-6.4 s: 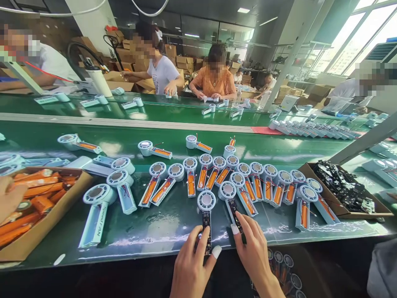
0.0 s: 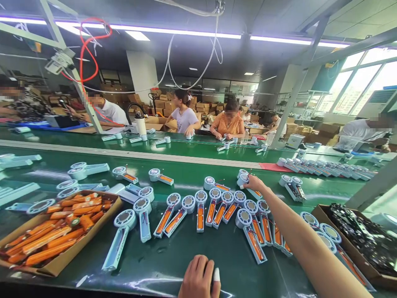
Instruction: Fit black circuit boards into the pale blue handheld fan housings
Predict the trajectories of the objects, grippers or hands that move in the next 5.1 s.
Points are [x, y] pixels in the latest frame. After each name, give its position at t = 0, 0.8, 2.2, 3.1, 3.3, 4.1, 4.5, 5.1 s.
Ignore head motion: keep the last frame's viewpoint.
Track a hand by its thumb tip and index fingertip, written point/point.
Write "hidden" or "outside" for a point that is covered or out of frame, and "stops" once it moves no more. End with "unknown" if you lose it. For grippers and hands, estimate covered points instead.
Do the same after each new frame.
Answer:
pale blue fan housing with orange battery: [249, 186] [227, 258] [222, 252] [223, 253] [219, 257] [221, 267] [218, 267] [219, 264]
pale blue fan housing with orange battery: [243, 175] [237, 238] [237, 246] stops
black circuit board: hidden hidden [349, 209] [203, 259] [204, 257] [202, 267] [206, 266] [201, 263]
left hand: [208, 275]/[214, 270] [222, 258]/[216, 239] [207, 249]/[207, 241] [207, 254]/[213, 260] [204, 260]/[211, 261] [205, 273]/[205, 267] [210, 252]/[212, 271] [210, 256]/[210, 273]
right hand: [243, 182]/[245, 179] [234, 272]/[235, 239] [350, 223]/[347, 226] [228, 251]/[219, 252] [221, 263]/[213, 263] [218, 273]/[211, 269] [218, 264]/[211, 257] [217, 265]/[209, 265]

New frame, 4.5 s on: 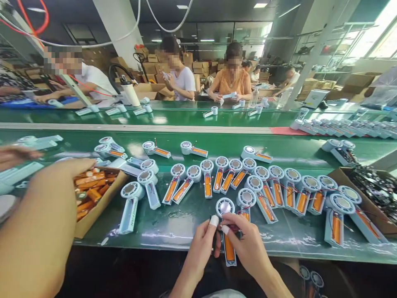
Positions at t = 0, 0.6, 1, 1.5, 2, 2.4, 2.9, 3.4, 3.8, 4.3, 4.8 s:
black circuit board: [215, 228] [210, 225] [212, 230] [216, 226] [216, 226] [211, 228] [214, 227] [215, 229] [215, 226] [211, 234] [210, 235]
left hand: [219, 217]/[222, 231] [218, 220]/[220, 232] [217, 228]/[218, 238] [213, 230]/[221, 231] [213, 230]/[222, 227] [211, 232]/[214, 221] [212, 233]/[217, 230] [220, 231]/[222, 236] [215, 229]/[214, 222] [215, 235]/[218, 226] [214, 234]/[219, 225]
right hand: [227, 226]/[220, 219] [227, 226]/[219, 226] [226, 225]/[221, 230] [227, 222]/[221, 224] [232, 225]/[225, 217] [240, 239]/[225, 235] [224, 229]/[220, 229] [225, 235]/[216, 232] [228, 227]/[220, 228] [228, 226]/[224, 232] [227, 226]/[225, 233]

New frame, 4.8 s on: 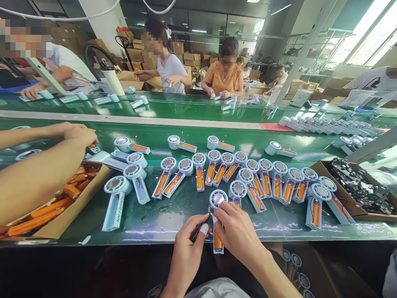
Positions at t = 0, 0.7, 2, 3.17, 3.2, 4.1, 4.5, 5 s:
pale blue fan housing with orange battery: [218, 219] [218, 218] [218, 219] [218, 217] [218, 217] [204, 216] [204, 215] [209, 222]
black circuit board: [202, 227] [198, 222] [200, 225] [211, 241] [212, 242] [217, 221] [214, 226] [221, 238]
left hand: [206, 225]/[210, 217] [202, 224]/[208, 217] [203, 226]/[209, 217] [201, 231]/[208, 220] [200, 231]/[208, 221] [202, 218]/[203, 208] [202, 218]/[200, 208] [208, 218]/[215, 213]
right hand: [218, 217]/[216, 224] [217, 215]/[210, 214] [218, 218]/[210, 220] [215, 226]/[212, 217] [215, 226]/[211, 218] [215, 226]/[214, 214] [222, 229]/[222, 235] [217, 222]/[219, 247]

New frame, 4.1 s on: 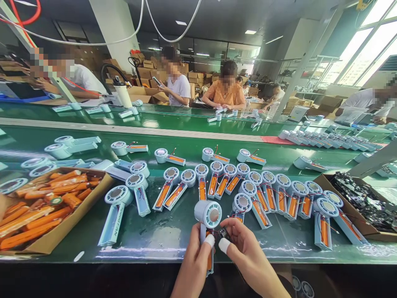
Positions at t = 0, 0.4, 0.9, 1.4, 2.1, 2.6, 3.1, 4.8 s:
pale blue fan housing with orange battery: [208, 231] [207, 230] [214, 237] [215, 238] [212, 231] [211, 235] [213, 232] [200, 216]
black circuit board: [222, 236] [219, 243] [227, 256] [228, 257] [217, 243] [215, 250] [216, 247] [197, 225]
left hand: [206, 233]/[207, 222] [205, 232]/[203, 222] [213, 232]/[220, 228] [214, 241]/[210, 227] [215, 236]/[207, 220] [213, 232]/[220, 227] [215, 231]/[218, 227] [200, 226]/[192, 216]
right hand: [220, 242]/[218, 228] [227, 246]/[227, 253] [222, 237]/[224, 267] [227, 245]/[222, 257] [220, 258]/[215, 228] [215, 275]/[218, 231] [217, 265]/[216, 231] [343, 186]/[348, 182]

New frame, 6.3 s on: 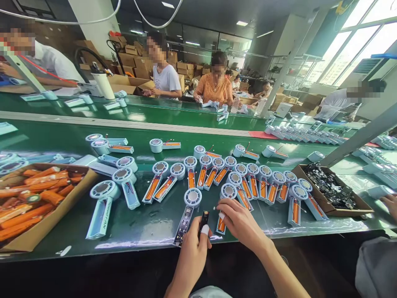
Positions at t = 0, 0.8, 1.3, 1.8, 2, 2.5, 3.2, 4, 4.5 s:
pale blue fan housing with orange battery: [225, 208] [226, 222] stops
black circuit board: [204, 223] [207, 222] [205, 222] [205, 220] [204, 220] [210, 226] [214, 224] [215, 224] [216, 221]
left hand: [209, 225]/[210, 222] [220, 219]/[219, 222] [217, 219]/[215, 221] [217, 217]/[214, 220] [216, 217]/[214, 220] [216, 223]/[217, 232] [215, 226]/[220, 227] [215, 225]/[220, 227] [215, 225]/[219, 233]
right hand: [224, 212]/[214, 208] [236, 220]/[229, 218] [226, 226]/[213, 218] [226, 230]/[214, 223] [226, 226]/[216, 224] [225, 218]/[219, 220] [222, 218]/[217, 222] [223, 217]/[219, 222] [226, 219]/[216, 218]

